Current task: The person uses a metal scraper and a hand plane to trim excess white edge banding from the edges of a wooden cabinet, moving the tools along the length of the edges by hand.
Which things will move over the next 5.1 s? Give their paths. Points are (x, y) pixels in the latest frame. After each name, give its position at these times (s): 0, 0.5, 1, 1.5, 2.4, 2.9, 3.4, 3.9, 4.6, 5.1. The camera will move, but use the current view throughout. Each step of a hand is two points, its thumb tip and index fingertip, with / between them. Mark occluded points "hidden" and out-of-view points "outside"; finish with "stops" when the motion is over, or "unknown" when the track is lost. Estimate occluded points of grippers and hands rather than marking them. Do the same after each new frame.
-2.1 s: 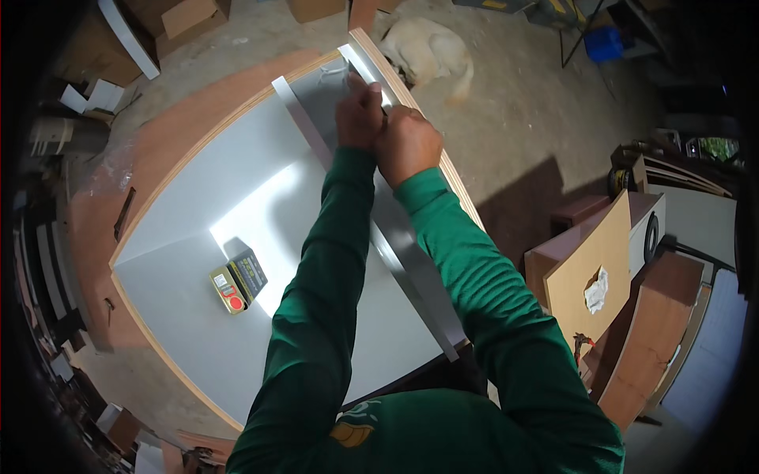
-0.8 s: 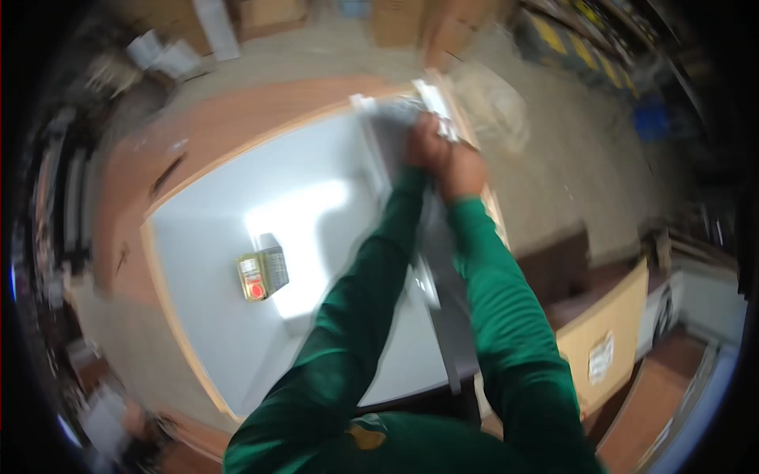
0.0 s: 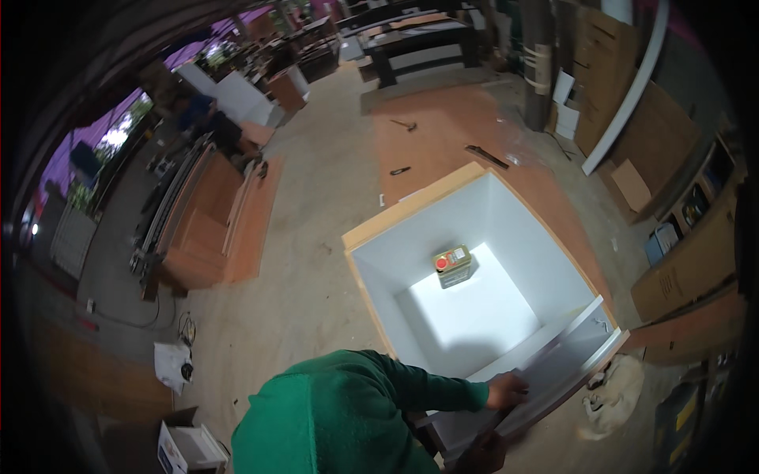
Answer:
metal scraper blade with red grip: (496, 423) outside outside outside (612, 431) (607, 449) (649, 433) (675, 415) (642, 308) (621, 299)
left hand: (523, 400)/(526, 390) outside/(490, 468) outside/(450, 456) (430, 444)/(443, 423) (435, 440)/(436, 419) (443, 447)/(445, 431) (415, 436)/(412, 426) (385, 421)/(377, 424) (603, 343)/(604, 336) (600, 337)/(594, 327)
right hand: (486, 431)/(489, 433) outside outside outside (651, 417)/(632, 416) (651, 431)/(631, 432) (685, 416)/(673, 414) (701, 383)/(688, 392) (647, 272)/(639, 288) (616, 271)/(611, 286)

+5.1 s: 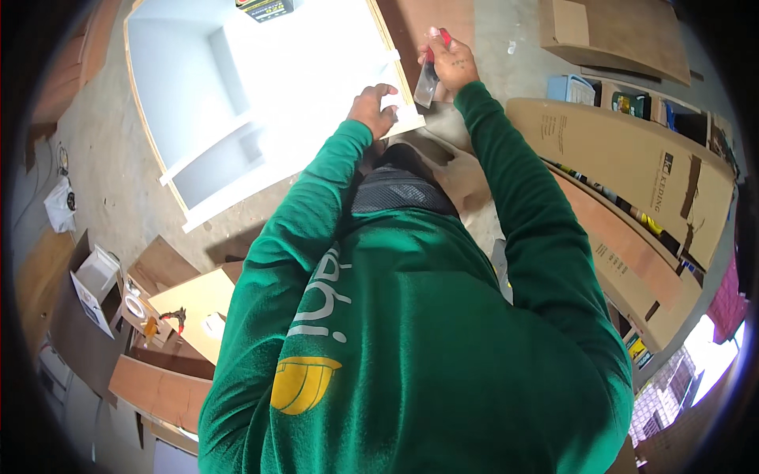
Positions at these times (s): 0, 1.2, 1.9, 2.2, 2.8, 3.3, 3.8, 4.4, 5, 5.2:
metal scraper blade with red grip: (431, 71) (401, 75) (404, 88) (404, 90) (405, 89) (404, 87) outside (555, 60) (495, 59) (484, 42)
curled white edge banding shavings: hidden (390, 104) (391, 103) (389, 103) (392, 102) (390, 101) (400, 87) hidden hidden hidden
left hand: (393, 107)/(390, 92) (397, 112)/(394, 112) (398, 109)/(393, 110) (398, 109)/(393, 110) (394, 111)/(392, 109) (394, 110)/(392, 108) (399, 84)/(399, 81) (418, 123)/(398, 98) (407, 136)/(391, 120) (401, 135)/(390, 118)
right hand: (430, 29)/(420, 46) (383, 42)/(391, 51) (380, 47)/(392, 51) (379, 47)/(392, 51) (382, 48)/(393, 55) (382, 49)/(394, 56) outside (580, 30)/(567, 46) (507, 34)/(502, 48) (508, 37)/(503, 41)

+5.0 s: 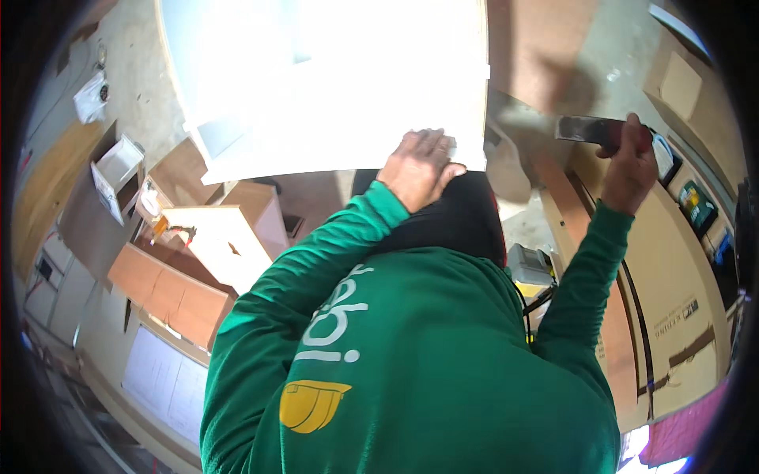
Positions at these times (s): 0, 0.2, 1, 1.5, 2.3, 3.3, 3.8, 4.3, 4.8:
metal scraper blade with red grip: (599, 132) (597, 101) (635, 177) (622, 273) (570, 104) (481, 146) (475, 140) (467, 140) (469, 138)
left hand: (461, 170)/(452, 143) (455, 170)/(452, 140) (450, 169)/(450, 123) (451, 153)/(455, 132) (441, 159)/(452, 137) (478, 136)/(426, 140) (475, 136)/(436, 143) (468, 137)/(446, 142) (471, 131)/(445, 136)
right hand: (629, 116)/(613, 123) (626, 115)/(618, 112) (642, 203)/(628, 172) (608, 280)/(600, 246) (599, 121)/(574, 133) (508, 152)/(490, 136) (504, 149)/(490, 130) (496, 147)/(487, 138) (498, 143)/(490, 137)

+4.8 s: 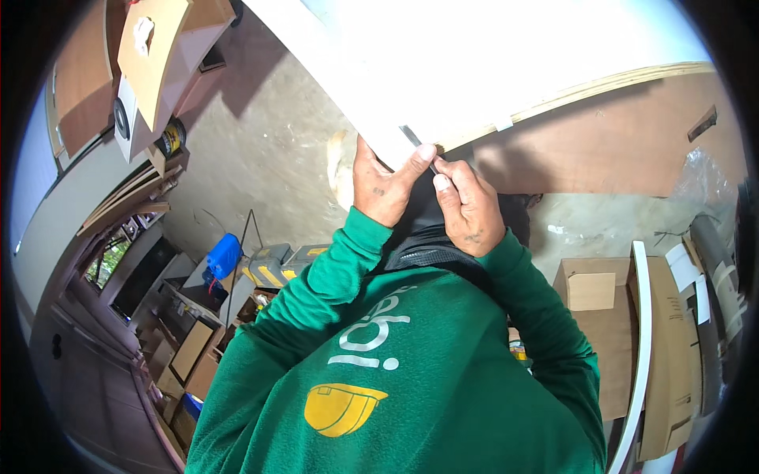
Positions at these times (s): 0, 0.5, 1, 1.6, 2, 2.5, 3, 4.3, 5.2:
metal scraper blade with red grip: (422, 149) (424, 153) (423, 148) (416, 133) (409, 119) (388, 89) (391, 92) (375, 72) (382, 87)
left hand: (432, 148)/(405, 124) (434, 150)/(402, 122) (432, 148)/(405, 123) (424, 135)/(408, 119) (417, 125)/(393, 106) (393, 86)/(372, 69) (400, 92)/(370, 67) (382, 72)/(374, 71) (393, 87)/(358, 65)
right hand: (440, 180)/(438, 168) (443, 183)/(441, 169) (442, 179)/(441, 167) (434, 178)/(435, 158) (431, 168)/(425, 139) (413, 131)/(404, 104) (419, 136)/(409, 106) (399, 119)/(392, 88) (417, 137)/(402, 102)

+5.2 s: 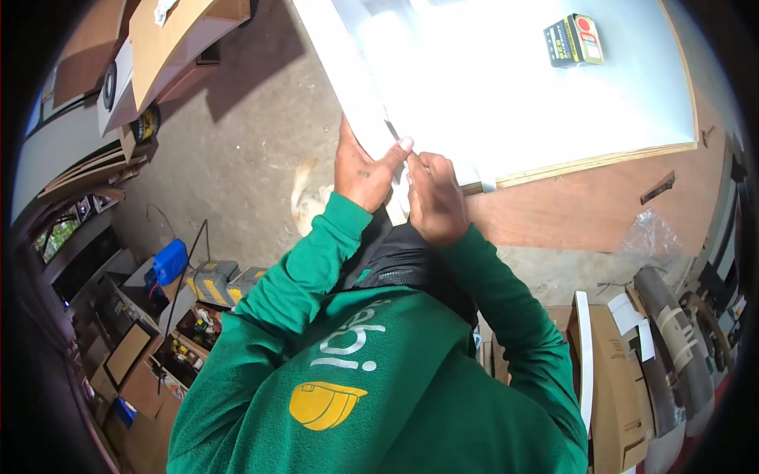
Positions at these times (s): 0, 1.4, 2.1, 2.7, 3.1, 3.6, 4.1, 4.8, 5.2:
metal scraper blade with red grip: (396, 136) (395, 127) (391, 120) (392, 125) (389, 111) (386, 106) (381, 95) (376, 82) (372, 74)
left hand: (408, 139)/(380, 111) (403, 134)/(377, 106) (401, 126)/(376, 101) (403, 128)/(378, 101) (398, 119)/(373, 98) (394, 110)/(370, 89) (387, 101)/(367, 87) (382, 84)/(365, 82) (377, 79)/(358, 81)
right hand: (413, 185)/(409, 154) (413, 172)/(407, 146) (411, 166)/(403, 141) (415, 167)/(407, 145) (410, 154)/(402, 130) (405, 148)/(399, 126) (396, 140)/(395, 115) (393, 129)/(387, 100) (390, 120)/(383, 91)

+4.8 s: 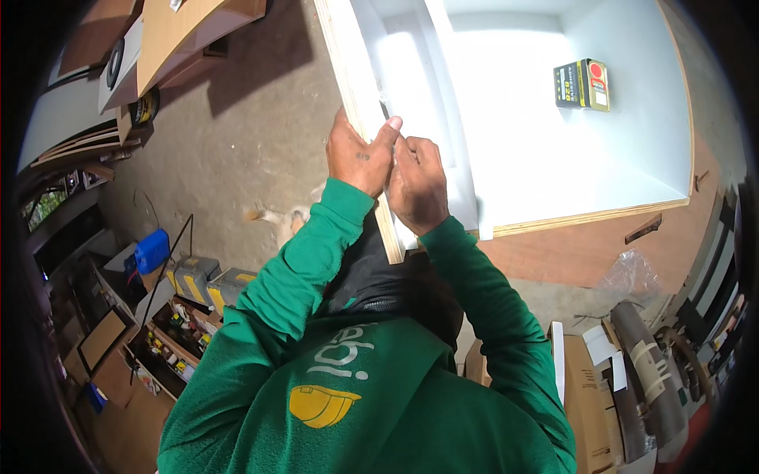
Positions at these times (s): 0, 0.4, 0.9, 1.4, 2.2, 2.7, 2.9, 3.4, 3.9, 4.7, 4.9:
metal scraper blade with red grip: (388, 116) (385, 107) (390, 130) (384, 105) (384, 99) (387, 114) (386, 106) (387, 113) (381, 99) stops
left hand: (394, 120)/(377, 114) (390, 113)/(370, 111) (403, 136)/(352, 96) (393, 107)/(358, 76) (394, 105)/(361, 80) (396, 121)/(359, 86) (392, 111)/(357, 82) (394, 120)/(366, 88) (392, 108)/(368, 85) stops
right hand: (398, 166)/(397, 137) (397, 158)/(395, 128) (400, 178)/(399, 152) (398, 146)/(396, 123) (396, 144)/(395, 122) (400, 165)/(401, 135) (398, 157)/(398, 127) (403, 168)/(401, 138) (392, 154)/(392, 121) stops

